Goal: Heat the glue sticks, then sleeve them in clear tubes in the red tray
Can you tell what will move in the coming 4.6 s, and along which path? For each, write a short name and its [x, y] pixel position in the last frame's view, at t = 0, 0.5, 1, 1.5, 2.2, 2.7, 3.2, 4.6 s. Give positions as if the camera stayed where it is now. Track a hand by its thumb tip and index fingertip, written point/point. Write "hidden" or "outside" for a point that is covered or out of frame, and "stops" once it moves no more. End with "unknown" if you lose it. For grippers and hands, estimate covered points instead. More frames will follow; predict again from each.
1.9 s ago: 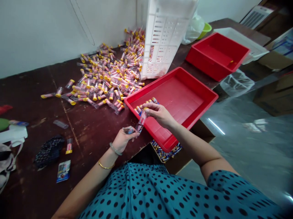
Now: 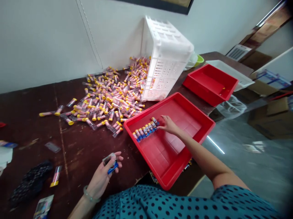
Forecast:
stack of blue printed cards: [111, 164] [104, 160] [86, 156] [68, 164] [108, 153] [124, 148] [131, 147] [145, 144]
yellow-capped glue stick tube: hidden hidden [92, 131] [89, 145] [122, 142] [140, 136] [153, 133] [154, 146]
yellow-capped glue stick tube: hidden hidden hidden [97, 141] [133, 134] [151, 132] [166, 130] [163, 145]
left hand: [117, 156]/[121, 153] [111, 154]/[114, 152] [92, 150]/[94, 149] [75, 160]/[77, 158] [117, 153]/[114, 155] [133, 148]/[131, 149] [141, 152]/[136, 151] [152, 143]/[151, 141]
right hand: [157, 128]/[159, 120] [141, 134]/[142, 137] [102, 127]/[101, 122] [89, 147]/[93, 143] [124, 137]/[124, 134] [141, 135]/[141, 135] [158, 129]/[156, 125] [155, 144]/[154, 140]

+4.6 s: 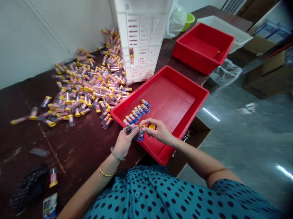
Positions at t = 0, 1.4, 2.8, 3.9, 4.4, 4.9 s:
yellow-capped glue stick tube: [141, 131] [147, 104] stops
yellow-capped glue stick tube: [152, 128] [153, 109] [147, 124] [148, 119] [145, 123] [146, 128]
left hand: [139, 129]/[139, 127] [135, 125]/[136, 123] [139, 132]/[137, 132] [142, 140]/[137, 140] [143, 133]/[143, 132] [147, 130]/[147, 129]
right hand: [143, 129]/[142, 125] [146, 108]/[144, 108] [143, 119]/[139, 118] [151, 113]/[154, 111] [147, 123]/[149, 120] [147, 129]/[147, 125]

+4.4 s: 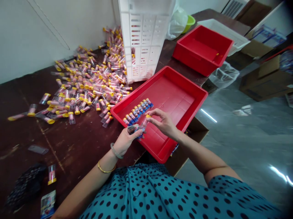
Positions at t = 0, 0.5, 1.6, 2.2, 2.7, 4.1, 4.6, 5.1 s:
stack of blue printed cards: [135, 131] [138, 128] [89, 148] [81, 152] [91, 147] [113, 137] [126, 129] [133, 122]
yellow-capped glue stick tube: [146, 121] [146, 126] [150, 99] stops
yellow-capped glue stick tube: hidden hidden [103, 123] [96, 139] [103, 138] [121, 132] [133, 126] [156, 95]
yellow-capped glue stick tube: hidden hidden [101, 116] [102, 132] [108, 135] [131, 128] [143, 121] [156, 88]
left hand: [143, 131]/[143, 129] [147, 128]/[147, 127] [96, 142]/[99, 140] [86, 147]/[91, 145] [101, 144]/[103, 144] [120, 134]/[123, 133] [134, 126]/[135, 125] [139, 118]/[140, 119]
right hand: [148, 120]/[149, 118] [147, 127]/[147, 123] [107, 118]/[107, 119] [94, 141]/[100, 136] [102, 142]/[102, 143] [121, 134]/[122, 129] [133, 126]/[134, 125] [154, 92]/[158, 91]

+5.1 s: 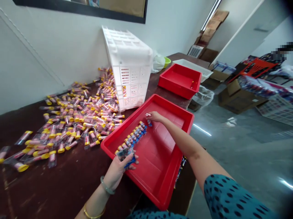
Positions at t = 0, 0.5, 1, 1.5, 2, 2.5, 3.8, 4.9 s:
stack of blue printed cards: [127, 158] [124, 154] [126, 158] [125, 160] [126, 163] [131, 164] [111, 170] [58, 199]
yellow-capped glue stick tube: [149, 116] [143, 139] [143, 141] [141, 147] [145, 144] [142, 152] [150, 120] [148, 123]
left hand: [133, 154]/[134, 153] [134, 151]/[133, 149] [135, 157]/[132, 157] [138, 165]/[133, 163] [138, 168]/[134, 166] [141, 166]/[139, 160] [118, 163]/[120, 161] [63, 189]/[73, 182]
right hand: [147, 119]/[150, 118] [138, 139]/[137, 138] [143, 144]/[138, 141] [145, 145]/[141, 143] [149, 141]/[145, 141] [145, 153]/[142, 148] [148, 116]/[148, 115] [77, 137]/[78, 135]

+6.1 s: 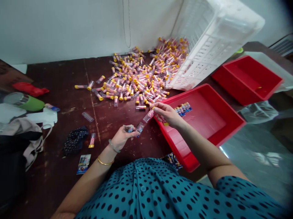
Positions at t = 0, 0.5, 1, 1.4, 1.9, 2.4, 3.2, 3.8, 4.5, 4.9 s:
stack of blue printed cards: [130, 129] [153, 126] [168, 124] [167, 118] [165, 115] [157, 115] [149, 117] [156, 116] [167, 119] [169, 119]
yellow-capped glue stick tube: [148, 116] [166, 119] [177, 122] [201, 99] [194, 103] stops
yellow-capped glue stick tube: [163, 120] [174, 117] [184, 122] [202, 106] [190, 104] [171, 112] [172, 105] [166, 106] [172, 118] [173, 118]
left hand: [140, 133]/[135, 133] [162, 126]/[161, 127] [177, 122]/[175, 123] [176, 115]/[173, 116] [174, 113]/[170, 114] [166, 114]/[163, 116] [158, 118]/[153, 120] [166, 117]/[163, 118] [175, 117]/[172, 117] [176, 116]/[173, 116]
right hand: [154, 108]/[151, 109] [166, 117]/[167, 117] [177, 122]/[176, 120] [196, 99]/[194, 98] [187, 99]/[185, 99] [170, 106]/[167, 105] [172, 108]/[170, 100] [166, 106]/[167, 100] [175, 118]/[175, 116] [178, 115]/[178, 113]

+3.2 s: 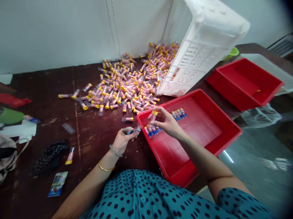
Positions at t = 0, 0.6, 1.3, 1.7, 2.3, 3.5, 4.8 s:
stack of blue printed cards: [130, 131] [136, 130] [147, 135] [150, 134] [126, 137] [108, 136] [134, 138]
yellow-capped glue stick tube: [153, 118] [148, 119] [155, 132] [157, 131] [183, 111] stops
yellow-capped glue stick tube: hidden hidden hidden hidden hidden [123, 124] [151, 127]
yellow-capped glue stick tube: hidden hidden hidden hidden hidden [130, 122] [164, 121]
left hand: [140, 133]/[135, 134] [146, 132]/[145, 133] [156, 133]/[155, 131] [157, 131]/[157, 130] [133, 132]/[134, 133] [114, 132]/[116, 132] [144, 141]/[141, 141]
right hand: [151, 123]/[151, 113] [147, 120]/[149, 112] [156, 134]/[158, 131] [161, 129]/[161, 126] [179, 100]/[179, 101] [121, 128]/[120, 123] [157, 118]/[153, 117]

